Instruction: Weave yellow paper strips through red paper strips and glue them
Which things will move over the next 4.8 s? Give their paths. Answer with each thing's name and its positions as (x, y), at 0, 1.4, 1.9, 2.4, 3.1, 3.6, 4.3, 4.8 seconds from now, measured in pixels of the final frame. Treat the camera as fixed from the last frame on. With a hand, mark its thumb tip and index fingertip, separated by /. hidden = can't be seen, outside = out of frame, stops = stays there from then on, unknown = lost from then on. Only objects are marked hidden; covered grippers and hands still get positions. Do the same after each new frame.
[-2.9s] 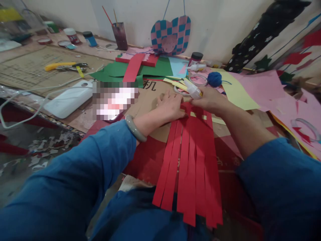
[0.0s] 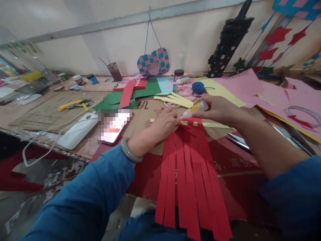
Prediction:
small white glue bottle with yellow label: (197, 108) (185, 108) (186, 108) (185, 108) (186, 107) stops
right hand: (192, 115)/(195, 109) (182, 113)/(186, 111) (182, 113)/(186, 111) (181, 113)/(185, 112) (182, 112)/(187, 111) (182, 112)/(187, 111) (185, 113)/(187, 112) (185, 115)/(188, 113)

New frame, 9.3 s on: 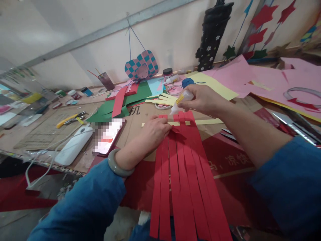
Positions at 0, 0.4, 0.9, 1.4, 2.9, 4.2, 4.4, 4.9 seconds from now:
small white glue bottle with yellow label: (183, 100) (246, 18) outside (271, 73) (267, 123) stops
right hand: (178, 105)/(182, 101) (237, 35)/(233, 30) outside (252, 87)/(258, 75) (257, 119)/(273, 111) (174, 116)/(175, 119) (174, 117)/(176, 120) (173, 119)/(174, 118)

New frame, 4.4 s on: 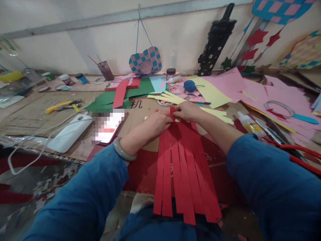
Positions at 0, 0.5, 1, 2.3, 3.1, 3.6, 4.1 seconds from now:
left hand: (170, 122)/(169, 128) (170, 123)/(169, 127) (169, 123)/(170, 128) (164, 122)/(165, 124) (163, 122)/(164, 121) unknown
right hand: (175, 114)/(176, 117) (173, 116)/(174, 115) (178, 118)/(175, 120) (175, 123)/(172, 122) (175, 123)/(171, 122) (176, 123)/(171, 122) (174, 125)/(169, 124)

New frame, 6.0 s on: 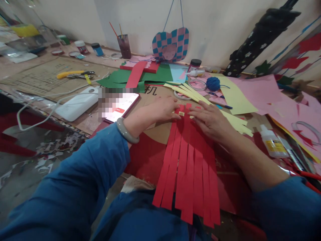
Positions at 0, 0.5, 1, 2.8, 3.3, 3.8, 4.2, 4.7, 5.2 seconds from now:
small white glue bottle with yellow label: (272, 143) (272, 143) (272, 143) (272, 141) (300, 128) outside (238, 105) (212, 115) (210, 115)
left hand: (180, 117)/(177, 114) (188, 120)/(186, 124) unknown
right hand: (192, 118)/(184, 115) (197, 120)/(191, 119) (199, 118)/(192, 118) (266, 138)/(278, 134) (293, 137)/(299, 125) (284, 101)/(294, 92) (229, 111)/(225, 113) (206, 121)/(205, 117) (206, 122)/(206, 120)

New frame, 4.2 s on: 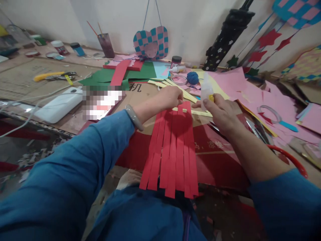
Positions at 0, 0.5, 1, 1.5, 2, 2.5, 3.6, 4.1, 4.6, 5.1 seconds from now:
small white glue bottle with yellow label: (207, 93) (189, 104) (188, 105) (188, 105) (188, 106) (188, 107) (188, 107) (199, 100) (199, 95) (189, 95)
right hand: (202, 100)/(200, 102) (185, 110)/(186, 108) (185, 111)/(186, 111) (185, 111)/(185, 110) (184, 111)/(187, 112) (184, 112)/(185, 111) (184, 112)/(185, 112) (197, 107)/(203, 101) (194, 98)/(201, 98) (186, 99)/(193, 98)

